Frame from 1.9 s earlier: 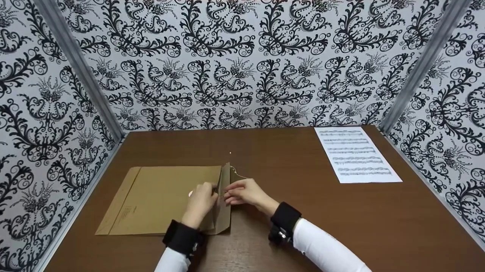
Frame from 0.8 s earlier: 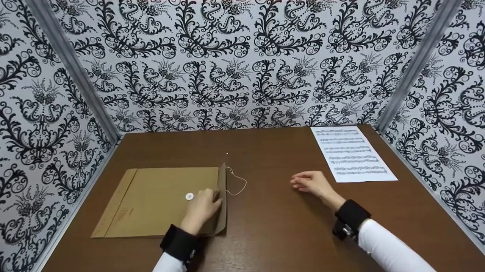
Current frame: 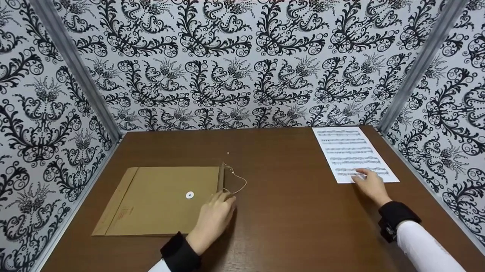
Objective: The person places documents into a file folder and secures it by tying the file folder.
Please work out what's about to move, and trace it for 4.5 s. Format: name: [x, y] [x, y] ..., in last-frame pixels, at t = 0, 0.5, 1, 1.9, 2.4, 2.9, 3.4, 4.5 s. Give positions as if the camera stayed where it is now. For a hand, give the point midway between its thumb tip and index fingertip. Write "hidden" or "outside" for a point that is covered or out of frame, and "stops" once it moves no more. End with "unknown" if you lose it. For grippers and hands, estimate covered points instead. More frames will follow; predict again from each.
white sheet music page: [353, 153] [354, 154] [353, 155] [341, 162] [328, 167] [318, 174] [307, 181] [284, 192]
left hand: [235, 204] [248, 218] [250, 226] [254, 228] [255, 225] [255, 221] [258, 219] [263, 222]
right hand: [356, 176] [366, 176] [367, 178] [356, 194] [343, 202] [334, 211] [323, 220] [297, 235]

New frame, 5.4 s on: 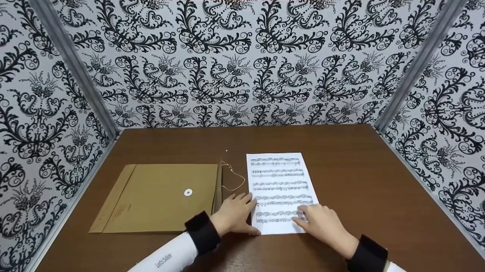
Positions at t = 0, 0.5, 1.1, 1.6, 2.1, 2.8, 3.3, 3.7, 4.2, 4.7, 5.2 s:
white sheet music page: [282, 191] [280, 195] [281, 198] [282, 198] [282, 197] [282, 197] [283, 195] [284, 190] [287, 181] [286, 172] [280, 174]
left hand: [259, 218] [257, 223] [257, 225] [256, 226] [256, 226] [256, 226] [256, 226] [255, 225] [253, 213] [252, 196] [243, 187]
right hand: [298, 220] [310, 195] [313, 184] [312, 183] [307, 187] [304, 194] [304, 194] [306, 190] [310, 184] [309, 176] [302, 177]

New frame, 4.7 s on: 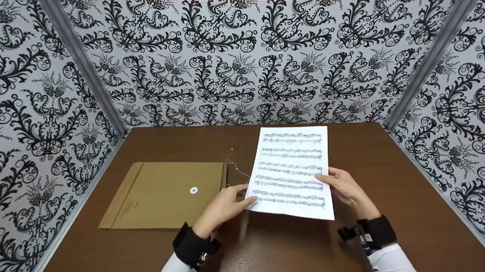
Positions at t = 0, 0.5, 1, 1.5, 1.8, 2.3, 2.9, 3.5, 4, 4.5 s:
white sheet music page: [291, 171] [284, 172] [278, 177] [274, 181] [268, 185] [262, 187] [265, 194] [267, 191] [269, 178] [268, 172]
left hand: [256, 195] [248, 185] [238, 182] [229, 183] [223, 185] [218, 186] [221, 190] [222, 182] [229, 179] [240, 180]
right hand: [315, 175] [307, 176] [300, 178] [304, 176] [309, 173] [310, 176] [306, 185] [309, 182] [314, 178] [309, 176]

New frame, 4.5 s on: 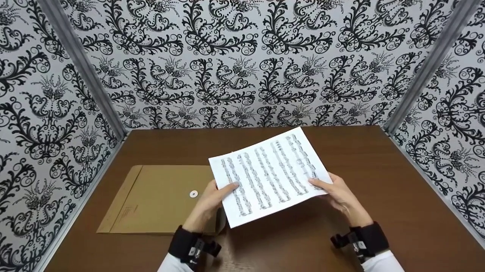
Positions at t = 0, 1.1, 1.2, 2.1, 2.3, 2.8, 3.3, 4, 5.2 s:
white sheet music page: [269, 176] [263, 187] [264, 188] [271, 199] [271, 200] [269, 199] [268, 195] [268, 189] [270, 193]
left hand: [241, 184] [231, 188] [232, 190] [238, 196] [238, 197] [236, 196] [230, 196] [214, 191] [221, 195]
right hand: [311, 180] [309, 187] [310, 186] [303, 191] [301, 194] [300, 196] [297, 194] [297, 186] [296, 185]

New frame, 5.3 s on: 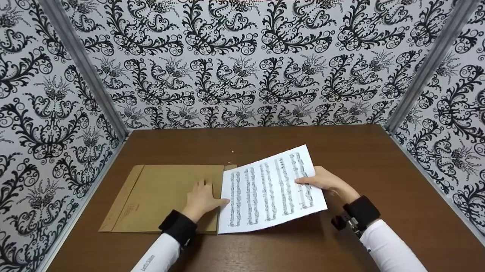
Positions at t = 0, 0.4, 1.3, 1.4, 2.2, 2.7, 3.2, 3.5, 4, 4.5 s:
white sheet music page: [270, 192] [269, 189] [265, 184] [265, 184] [263, 191] [255, 192] [241, 194] [233, 195] [226, 194] [225, 194]
right hand: [296, 183] [296, 181] [294, 178] [294, 178] [291, 189] [284, 191] [270, 191] [262, 191] [255, 190] [249, 189]

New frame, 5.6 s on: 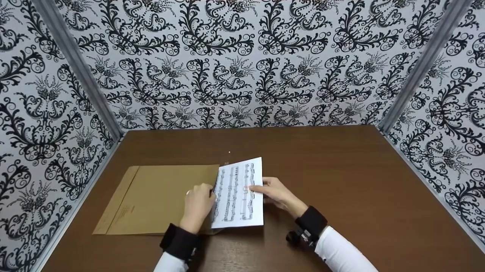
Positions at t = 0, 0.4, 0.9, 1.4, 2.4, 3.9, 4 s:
right hand: [249, 189] [256, 189] [258, 190] [248, 190] [235, 191] [229, 196] [229, 197]

